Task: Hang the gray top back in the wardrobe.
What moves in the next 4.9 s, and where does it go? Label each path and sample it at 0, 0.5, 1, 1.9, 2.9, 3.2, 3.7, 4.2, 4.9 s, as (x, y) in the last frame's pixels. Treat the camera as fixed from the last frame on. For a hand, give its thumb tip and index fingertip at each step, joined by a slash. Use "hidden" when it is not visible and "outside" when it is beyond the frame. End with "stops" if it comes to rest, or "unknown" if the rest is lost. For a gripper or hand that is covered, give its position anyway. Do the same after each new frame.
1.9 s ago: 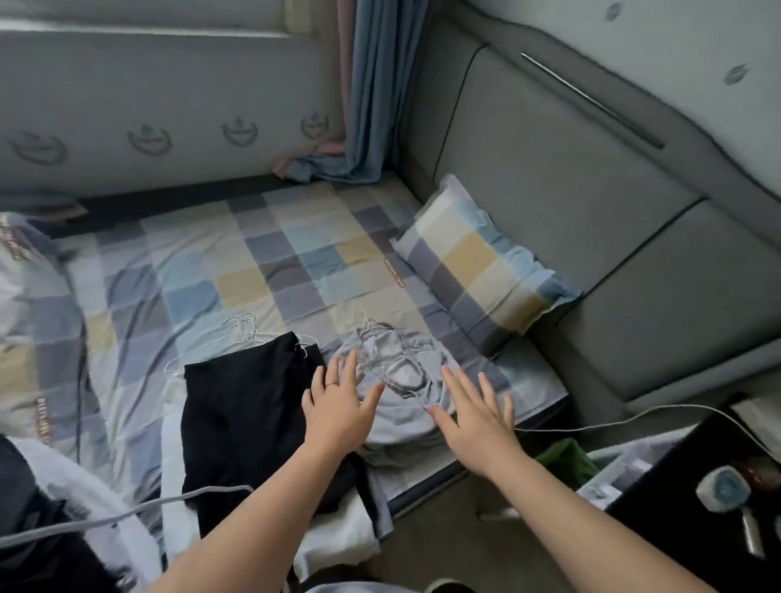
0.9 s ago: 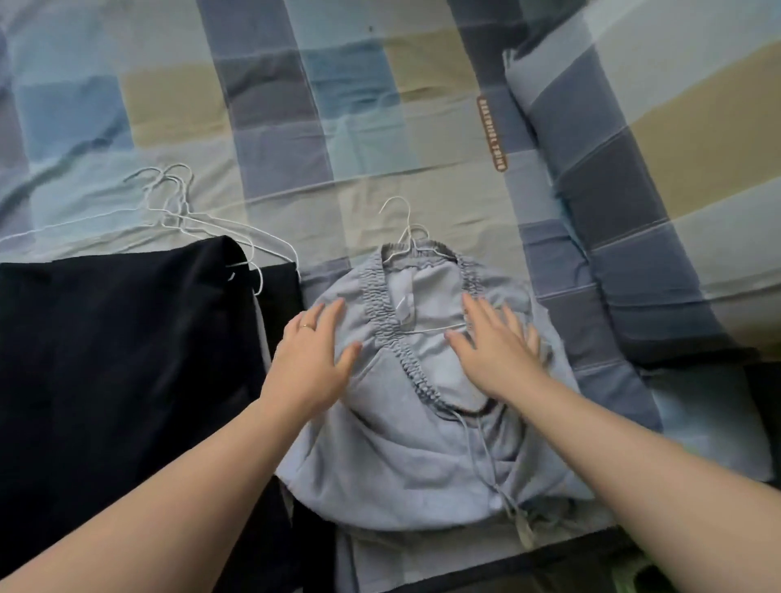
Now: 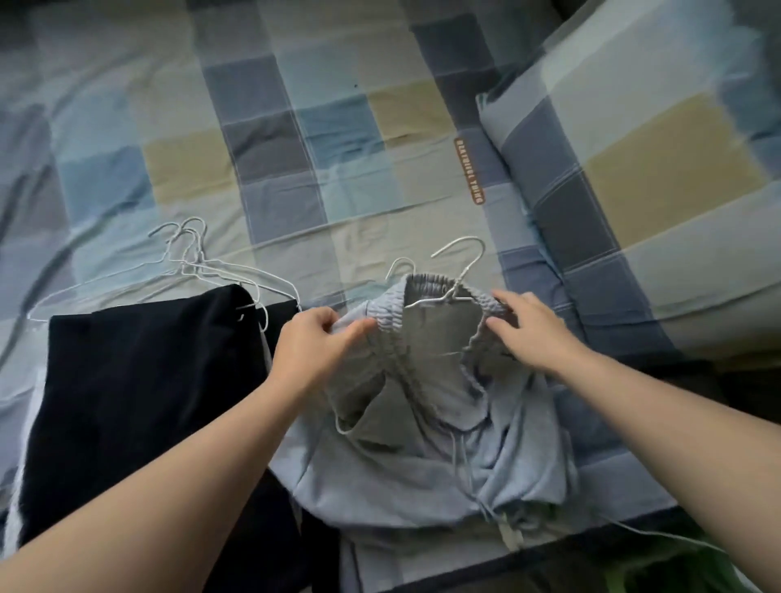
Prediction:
gray sweatpants on a wire hanger: (427, 410) (479, 547) hidden hidden hidden hidden hidden hidden hidden
left hand: (371, 316)/(335, 344) (216, 557)/outside unknown
right hand: (487, 317)/(494, 291) (768, 489)/outside unknown

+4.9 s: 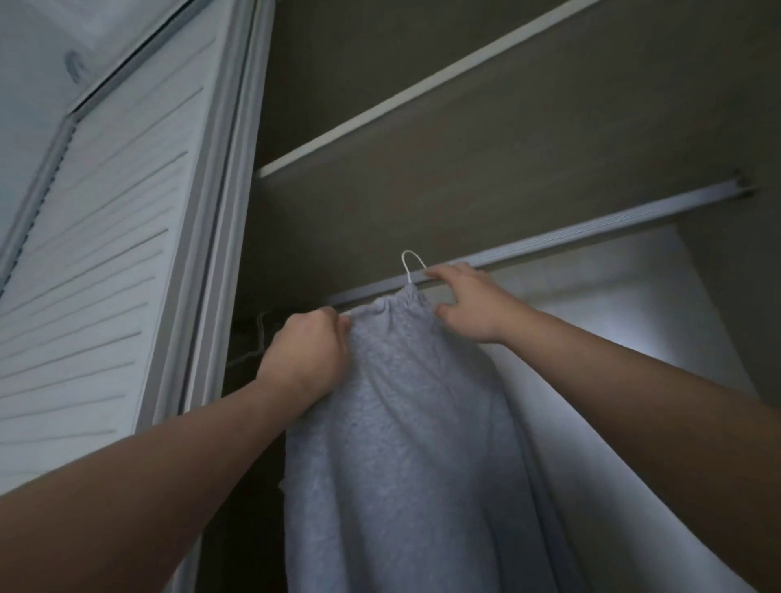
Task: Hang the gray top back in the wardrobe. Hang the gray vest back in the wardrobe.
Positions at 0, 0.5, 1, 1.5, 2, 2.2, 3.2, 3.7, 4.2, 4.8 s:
gray sweatpants on a wire hanger: (415, 446) (396, 413) (348, 438) (324, 449) (351, 496) stops
left hand: (350, 316)/(343, 341) (355, 313)/(352, 330) (316, 345)/(318, 355) (289, 387)/(286, 377) (238, 320)/(227, 252) outside unknown
right hand: (433, 302)/(426, 269) (409, 333)/(399, 290) (360, 351)/(351, 324) (338, 365)/(334, 332) (292, 293)/(314, 251) (73, 307)/(128, 233) unknown

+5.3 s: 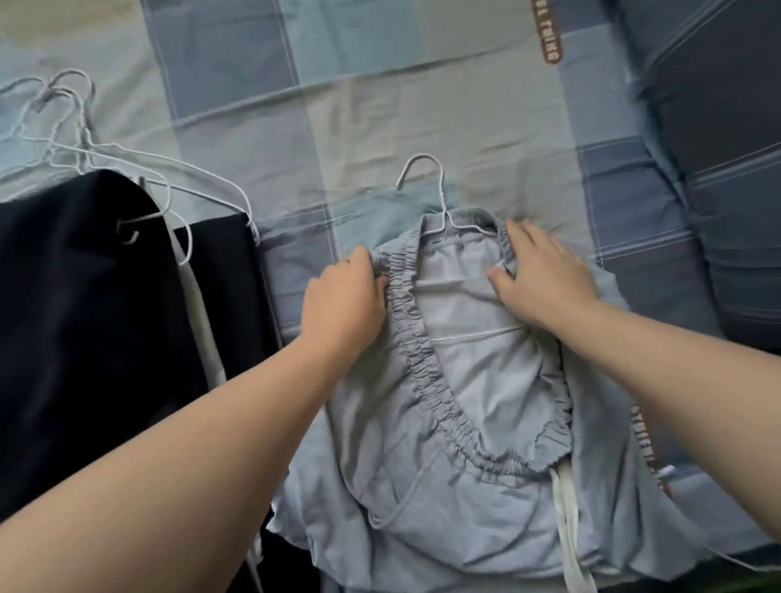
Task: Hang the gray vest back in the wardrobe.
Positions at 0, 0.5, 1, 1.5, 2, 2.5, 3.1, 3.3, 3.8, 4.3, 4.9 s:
light gray drawstring shorts on a wire hanger: (464, 403) (495, 439) hidden hidden hidden hidden hidden hidden hidden hidden hidden
left hand: (381, 271)/(363, 275) (427, 324)/(335, 364) unknown
right hand: (491, 267)/(511, 219) (619, 340)/(608, 289) unknown

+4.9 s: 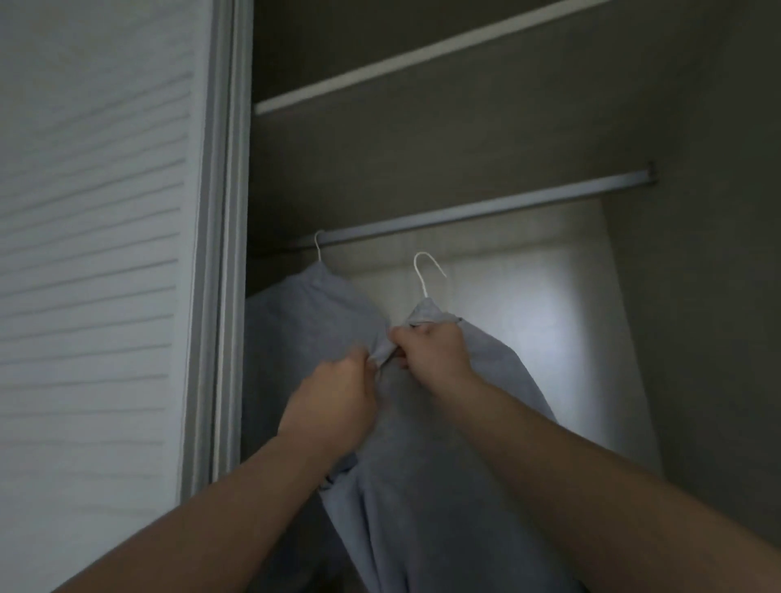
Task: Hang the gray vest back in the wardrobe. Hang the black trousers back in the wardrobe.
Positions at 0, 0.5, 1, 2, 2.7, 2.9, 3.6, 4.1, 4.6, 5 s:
light gray drawstring shorts on a wire hanger: (445, 465) (397, 336) (392, 339) (304, 370) (338, 392) stops
left hand: (373, 359)/(366, 380) (344, 253)/(341, 249) (353, 264)/(352, 255) (285, 302)/(289, 289) (126, 287)/(108, 222) unknown
right hand: (391, 332)/(396, 349) (393, 231)/(394, 221) (384, 277)/(384, 239) (305, 290)/(306, 267) (199, 268)/(214, 203) outside unknown

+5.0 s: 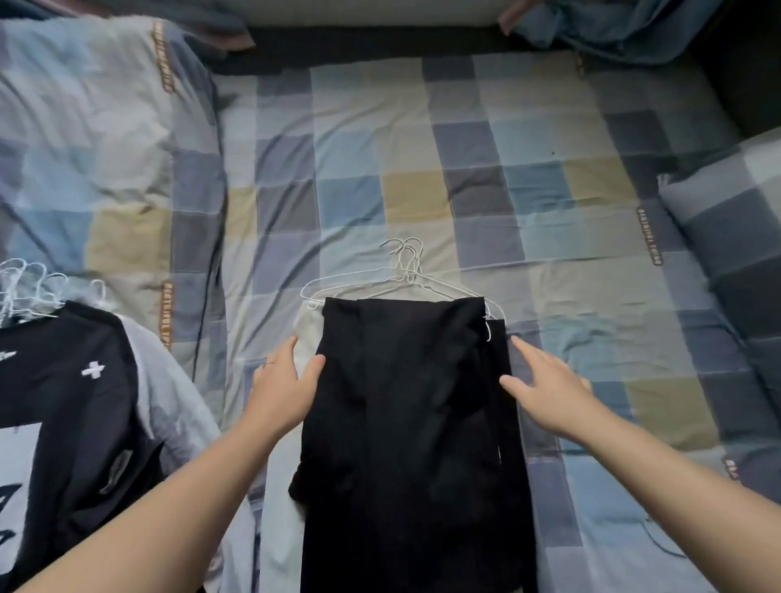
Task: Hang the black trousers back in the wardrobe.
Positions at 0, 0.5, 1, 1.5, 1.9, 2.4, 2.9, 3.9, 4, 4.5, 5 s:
black trousers on a wire hanger: (403, 440) (402, 401) (407, 392) (431, 461) (671, 478) hidden hidden hidden hidden hidden hidden
left hand: (320, 356)/(292, 337) (307, 298)/(292, 293) (311, 272)/(313, 275) (251, 237)/(254, 256) unknown
right hand: (502, 374)/(511, 334) (475, 303)/(474, 305) (517, 277)/(510, 284) (664, 279)/(647, 267) unknown

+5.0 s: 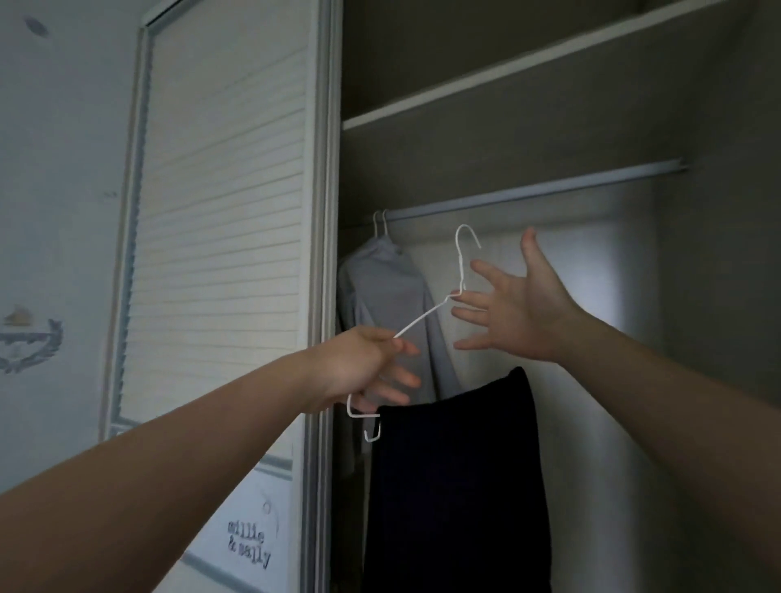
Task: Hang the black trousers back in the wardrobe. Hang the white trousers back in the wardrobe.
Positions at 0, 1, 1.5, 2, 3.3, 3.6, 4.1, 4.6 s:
black trousers on a wire hanger: (461, 489) (456, 327) (443, 328) (435, 330) (399, 342) (437, 331) hidden hidden
left hand: (400, 335)/(416, 353) (423, 243)/(427, 249) (423, 247)/(427, 248) (397, 253)/(406, 247) (378, 273)/(390, 244) (331, 262)/(327, 219) unknown
right hand: (527, 225)/(465, 261) (492, 182)/(454, 199) (482, 204)/(452, 218) (435, 254)/(446, 231) (396, 257)/(393, 241) (357, 255)/(368, 220) unknown

